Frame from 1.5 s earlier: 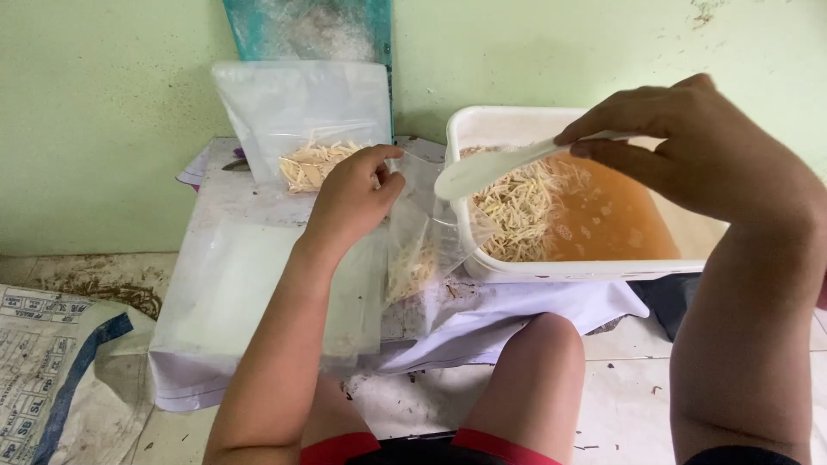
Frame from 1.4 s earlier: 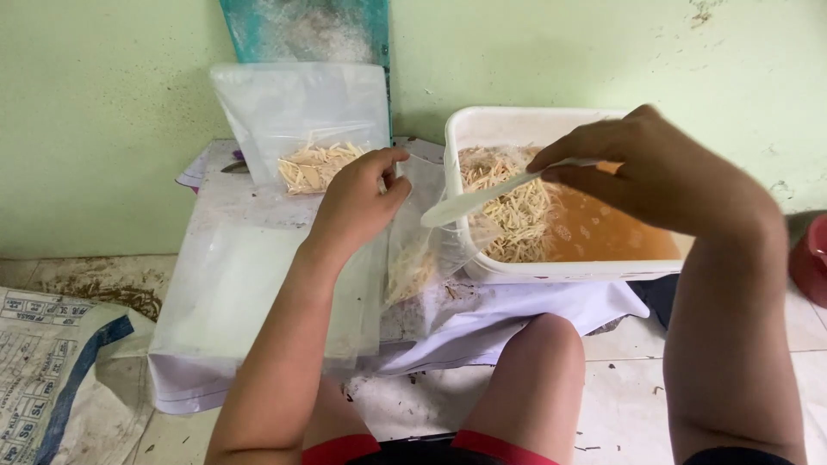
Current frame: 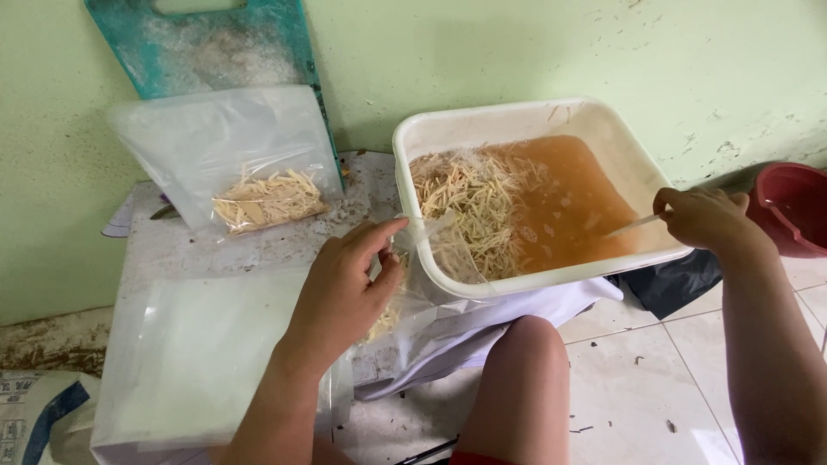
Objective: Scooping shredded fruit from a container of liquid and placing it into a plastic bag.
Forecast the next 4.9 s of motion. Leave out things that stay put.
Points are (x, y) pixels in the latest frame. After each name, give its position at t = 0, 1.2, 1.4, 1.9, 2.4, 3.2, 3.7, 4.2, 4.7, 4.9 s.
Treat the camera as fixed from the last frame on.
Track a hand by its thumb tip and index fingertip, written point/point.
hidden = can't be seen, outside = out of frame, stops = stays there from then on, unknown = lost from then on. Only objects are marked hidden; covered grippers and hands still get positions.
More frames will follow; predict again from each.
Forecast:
white plastic rice paddle: (627, 227) (596, 143) (601, 140) (550, 173) (502, 204) (514, 196) (515, 197) (517, 196) (508, 204) (503, 210)
left hand: (393, 265)/(407, 224) (388, 268)/(401, 227) (387, 267)/(401, 225) (386, 273)/(399, 228) (386, 279)/(399, 233) (385, 279)/(398, 232) (385, 274)/(399, 231) (381, 274)/(398, 231) stops
right hand: (667, 207)/(661, 217) (613, 157)/(612, 154) (612, 158)/(609, 151) (567, 200)/(566, 187) (539, 225)/(528, 212) (539, 228)/(529, 216) (542, 227)/(532, 216) (542, 226)/(533, 219) (535, 231)/(527, 225) (532, 234)/(521, 226)

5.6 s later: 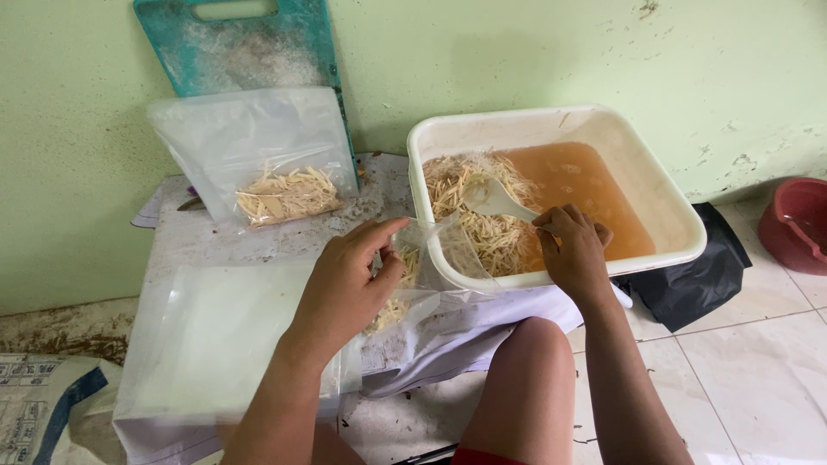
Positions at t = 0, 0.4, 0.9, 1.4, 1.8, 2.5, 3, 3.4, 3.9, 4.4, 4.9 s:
white plastic rice paddle: (514, 208) (515, 204) (514, 209) (515, 207) (516, 206) (515, 209) (516, 202) (515, 209) (519, 202) (560, 186) (438, 242)
clear plastic bag with shredded fruit: (417, 273) (418, 272) (420, 272) (421, 272) (423, 272) (421, 272) (419, 273) (422, 273) (424, 271) (399, 274) (393, 279)
left hand: (393, 255)/(411, 215) (392, 254)/(410, 215) (394, 254)/(409, 214) (397, 254)/(415, 214) (397, 255)/(416, 214) (398, 254)/(415, 215) (394, 255)/(412, 215) (397, 256)/(413, 215) (399, 254)/(414, 215) (382, 252)/(393, 213) (386, 250)/(397, 208)
right hand: (541, 234)/(532, 224) (544, 232)/(534, 222) (542, 234)/(531, 225) (544, 233)/(533, 224) (544, 232)/(534, 225) (543, 234)/(534, 225) (544, 231)/(534, 223) (543, 233)/(532, 225) (545, 229)/(536, 224) (650, 215)/(631, 192) (478, 236)/(468, 236)

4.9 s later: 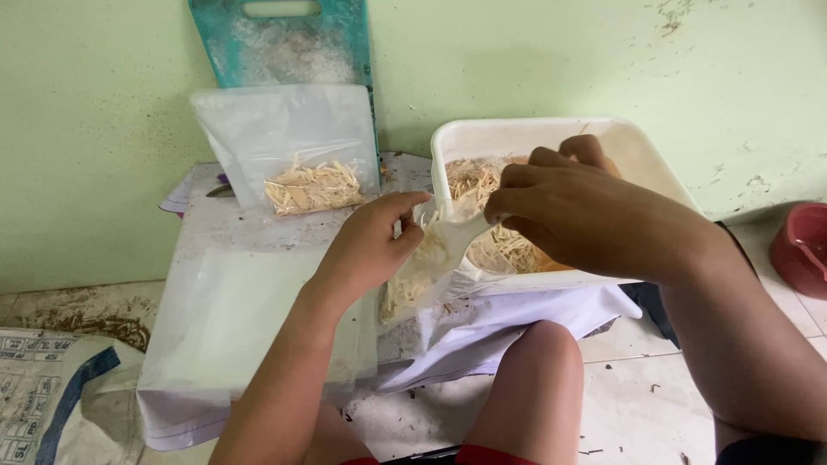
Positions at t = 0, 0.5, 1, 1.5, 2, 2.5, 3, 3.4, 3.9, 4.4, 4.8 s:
white plastic rice paddle: (468, 230) (426, 257) (429, 257) (516, 193) (620, 125) (588, 225) (623, 204) (583, 228) (588, 237) (709, 220) (693, 253)
clear plastic bag with shredded fruit: (420, 265) (410, 262) (411, 258) (416, 260) (411, 246) (386, 239) (407, 241) (414, 249) (423, 249) (429, 246) (433, 247)
left hand: (415, 236)/(428, 198) (404, 221)/(419, 189) (398, 212)/(412, 181) (417, 219)/(427, 187) (386, 194)/(394, 165) (322, 179)/(336, 161) (365, 190)/(380, 167) (369, 204)/(385, 176) (381, 205)/(394, 175) (382, 208)/(397, 175) (389, 211)/(404, 179)
right hand: (508, 225)/(496, 226) (445, 249)/(453, 253) (450, 235)/(457, 241) (586, 187)/(571, 191) (696, 138)/(691, 124) (625, 223)/(619, 222) (653, 191)/(654, 200) (610, 231)/(599, 232) (613, 237)/(608, 245) (756, 207)/(755, 218) (718, 238)/(708, 244)

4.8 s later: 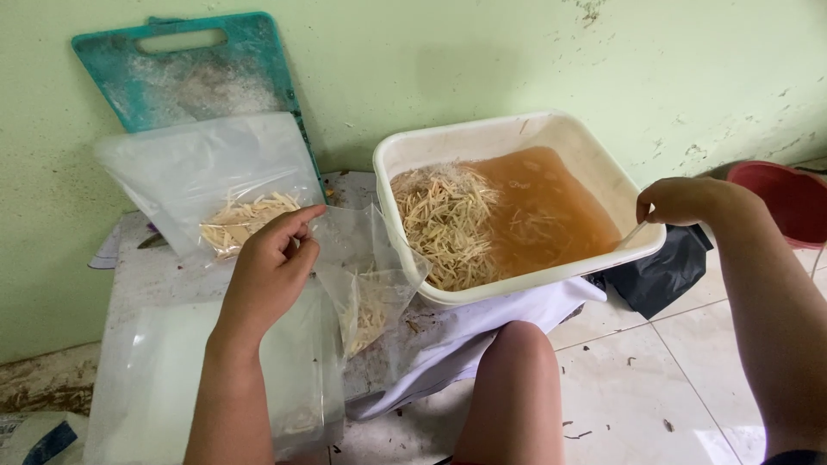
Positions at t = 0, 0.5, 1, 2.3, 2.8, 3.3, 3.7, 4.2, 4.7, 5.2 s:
white plastic rice paddle: (633, 234) (586, 210) (552, 167) (513, 187) (510, 189) (512, 192) (514, 187) (512, 190) stops
clear plastic bag with shredded fruit: (367, 279) (365, 279) (365, 281) (365, 286) (363, 286) (359, 287) (359, 286) (360, 284) (353, 284) (350, 288)
right hand: (653, 217)/(645, 223) (615, 195)/(609, 200) (572, 165)/(567, 164) (539, 211)/(527, 199) (535, 215)/(522, 200) (536, 217)/(525, 207) (539, 213)/(528, 206) (535, 217)/(525, 209) stops

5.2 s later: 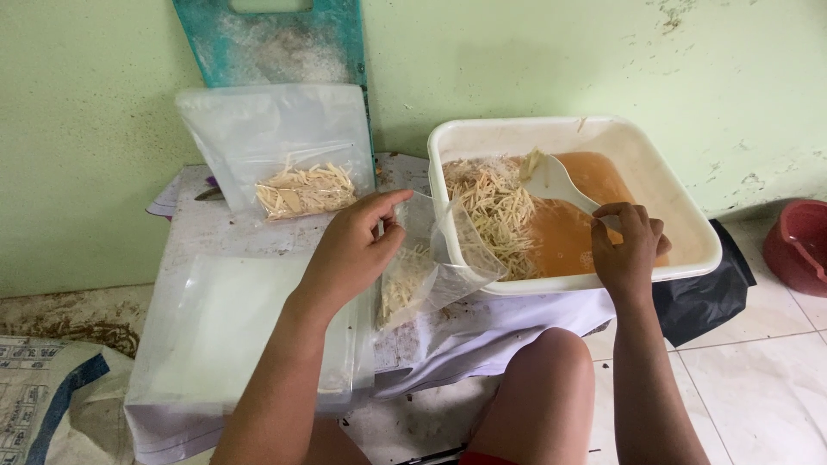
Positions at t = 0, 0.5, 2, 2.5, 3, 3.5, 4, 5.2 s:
white plastic rice paddle: (578, 198) (590, 163) (425, 247) (422, 252) (414, 255) (610, 164) (670, 202) (624, 205)
left hand: (394, 229)/(411, 192) (395, 231)/(410, 196) (386, 219)/(402, 187) (384, 220)/(398, 188) (383, 219)/(398, 187) (381, 214)/(393, 183) (393, 225)/(407, 188) (413, 231)/(431, 196)
right hand: (599, 226)/(595, 213) (630, 211)/(650, 185) (454, 225)/(456, 232) (447, 231)/(452, 237) (434, 232)/(445, 238) (714, 187)/(701, 169) (701, 201)/(704, 207) (659, 209)/(648, 203)

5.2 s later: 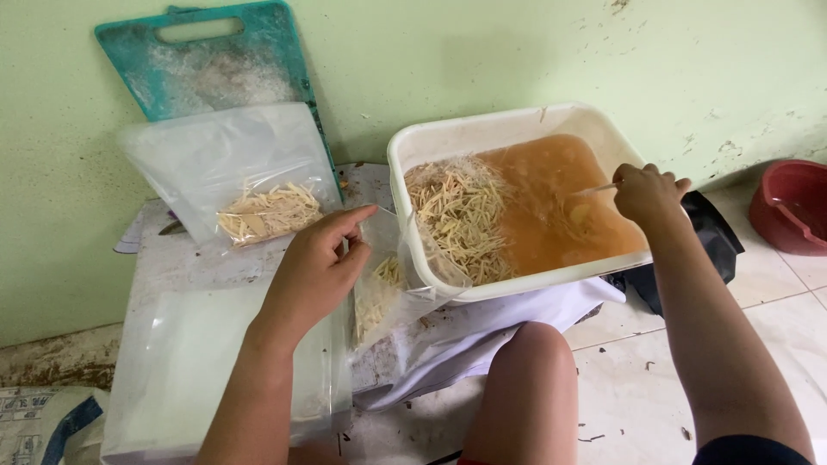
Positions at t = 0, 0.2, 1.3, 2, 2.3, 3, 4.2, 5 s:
white plastic rice paddle: (594, 190) (580, 182) (584, 141) (535, 191) (530, 198) (528, 200) (532, 198) (522, 171)
right hand: (629, 190)/(618, 185) (602, 191)/(594, 182) (601, 168)/(598, 157) (565, 216)/(551, 206) (560, 218)/(550, 213) (557, 222)/(559, 197) (565, 220)/(554, 199) (577, 212)/(580, 174)

